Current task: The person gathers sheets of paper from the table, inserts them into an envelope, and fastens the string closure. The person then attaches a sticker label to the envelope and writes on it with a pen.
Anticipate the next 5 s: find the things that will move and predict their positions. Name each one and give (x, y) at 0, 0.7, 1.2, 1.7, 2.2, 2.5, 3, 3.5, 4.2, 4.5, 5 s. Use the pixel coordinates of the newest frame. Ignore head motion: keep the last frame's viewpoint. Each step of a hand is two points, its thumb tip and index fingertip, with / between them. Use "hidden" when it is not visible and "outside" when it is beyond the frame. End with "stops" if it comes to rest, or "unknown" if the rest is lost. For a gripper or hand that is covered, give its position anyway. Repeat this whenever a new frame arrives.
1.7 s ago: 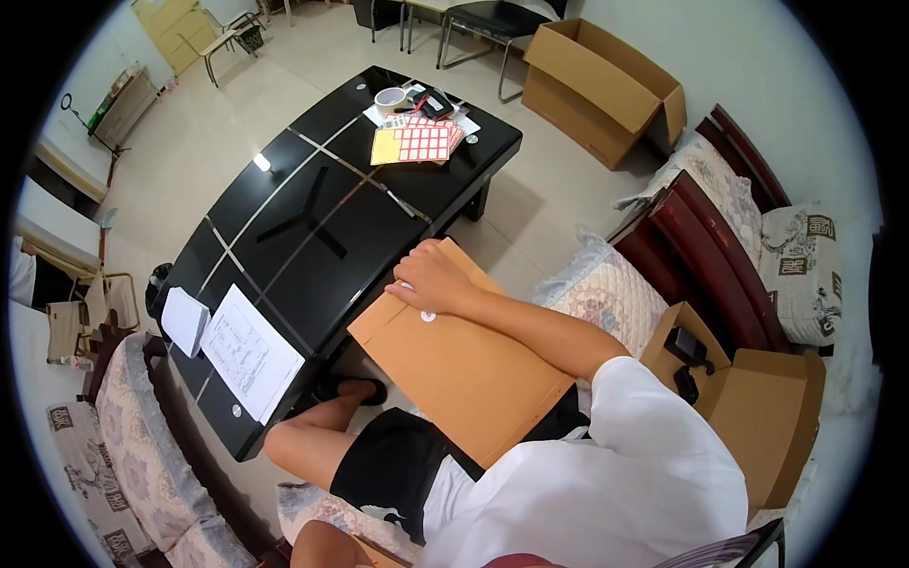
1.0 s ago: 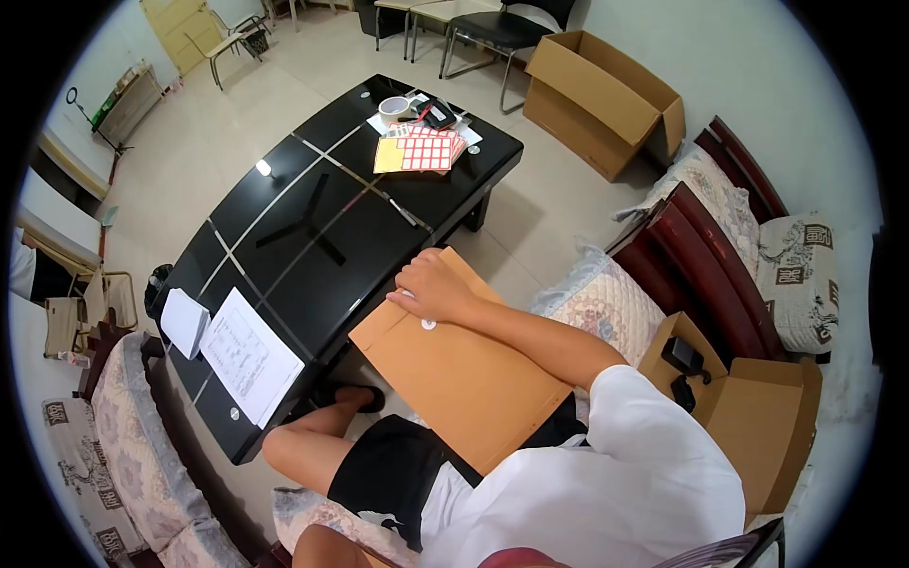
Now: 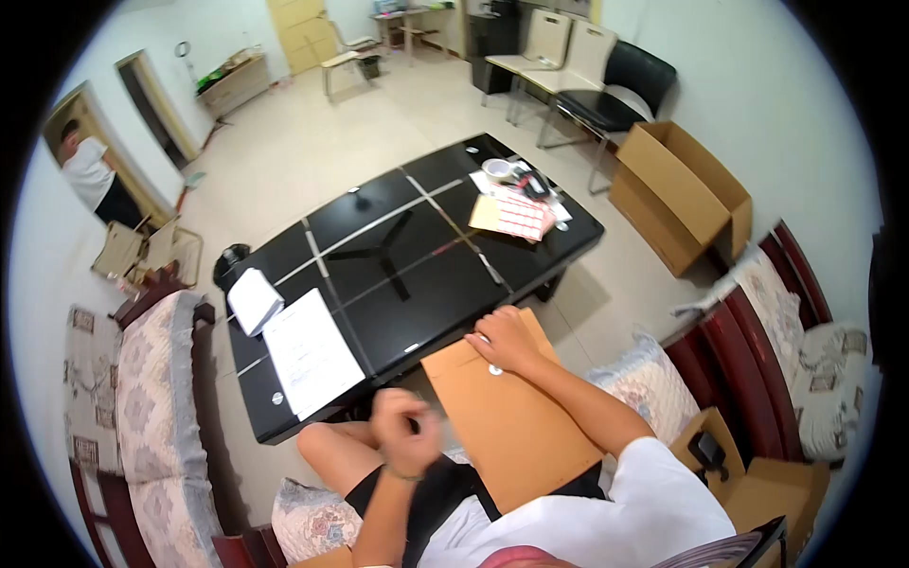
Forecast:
left hand: (429, 410)/(421, 405) (433, 397)/(427, 386) (436, 396)/(429, 379) stops

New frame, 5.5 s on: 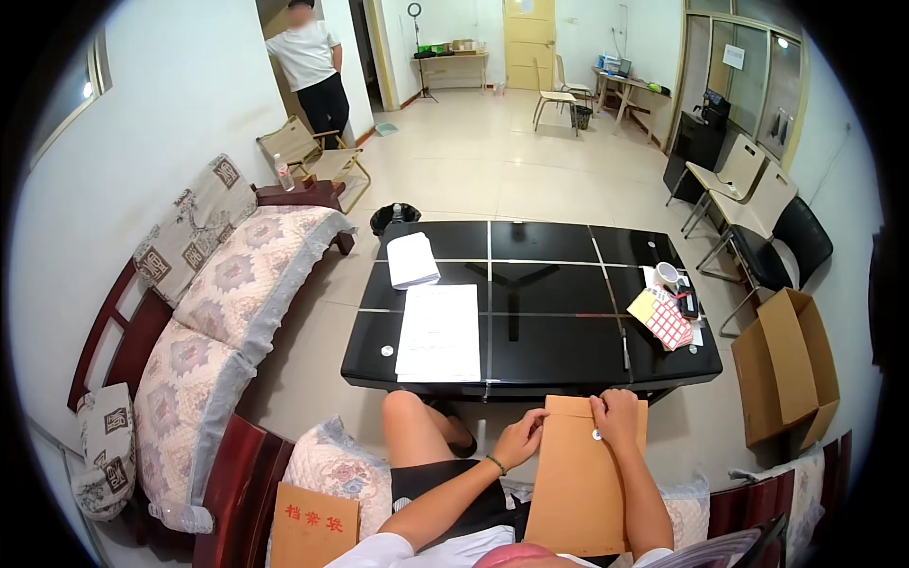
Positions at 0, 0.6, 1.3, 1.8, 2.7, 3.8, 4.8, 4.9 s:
left hand: (541, 429)/(544, 411) (540, 429)/(544, 411) (540, 427)/(543, 410) (539, 427)/(543, 410) (527, 412)/(505, 378) (539, 425)/(529, 390) (551, 439)/(542, 397) (551, 439)/(541, 396)

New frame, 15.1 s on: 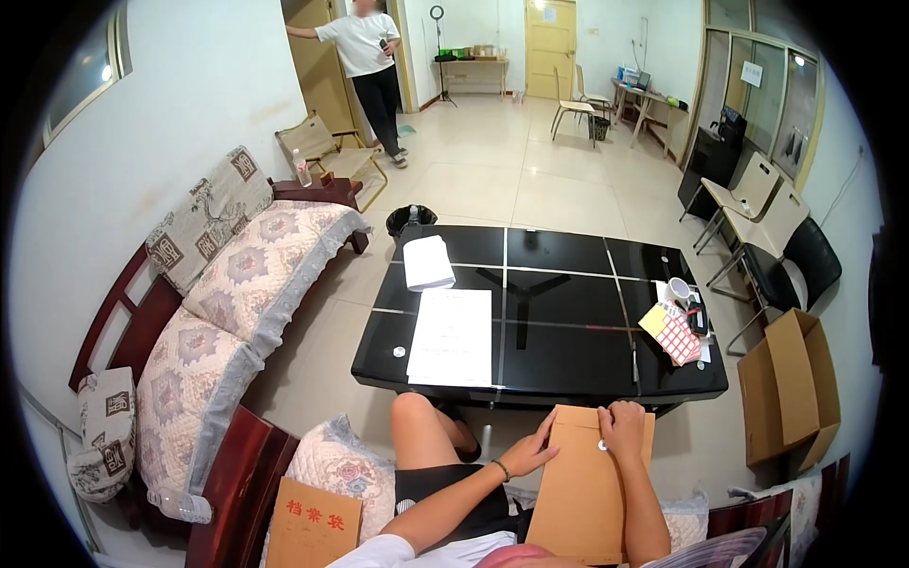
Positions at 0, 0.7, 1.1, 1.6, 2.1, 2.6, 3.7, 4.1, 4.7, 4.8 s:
left hand: (559, 446)/(553, 408) (559, 446)/(553, 407) (559, 446)/(553, 407) (555, 447)/(549, 409) (557, 460)/(553, 460) (558, 459)/(553, 460) (557, 455)/(553, 458) (557, 455)/(555, 457) (557, 477)/(564, 454) (561, 483)/(570, 459)
right hand: (602, 410)/(611, 418) (602, 410)/(611, 417) (602, 410)/(611, 417) (604, 409)/(613, 412) outside/(681, 551) outside/(726, 565) (639, 426)/(645, 414) (604, 449)/(612, 428) (580, 446)/(578, 436) (580, 447)/(576, 439)

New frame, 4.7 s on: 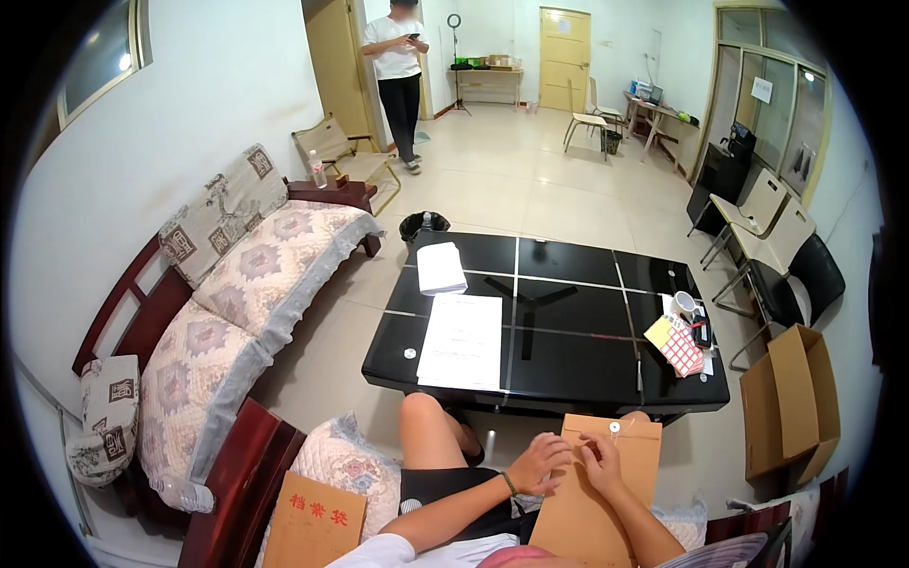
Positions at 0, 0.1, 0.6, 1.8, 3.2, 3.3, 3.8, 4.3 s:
left hand: (562, 479)/(569, 457) (565, 485)/(574, 462) (565, 484)/(576, 462) (565, 484)/(575, 463) (565, 482)/(577, 461) (565, 482)/(577, 460) (565, 482)/(577, 460) (555, 446)/(558, 444)
right hand: (584, 450)/(583, 439) (584, 451)/(581, 443) (582, 452)/(579, 444) (582, 451)/(581, 442) (583, 451)/(582, 436) (582, 451)/(581, 437) (583, 448)/(582, 437) (644, 456)/(654, 443)

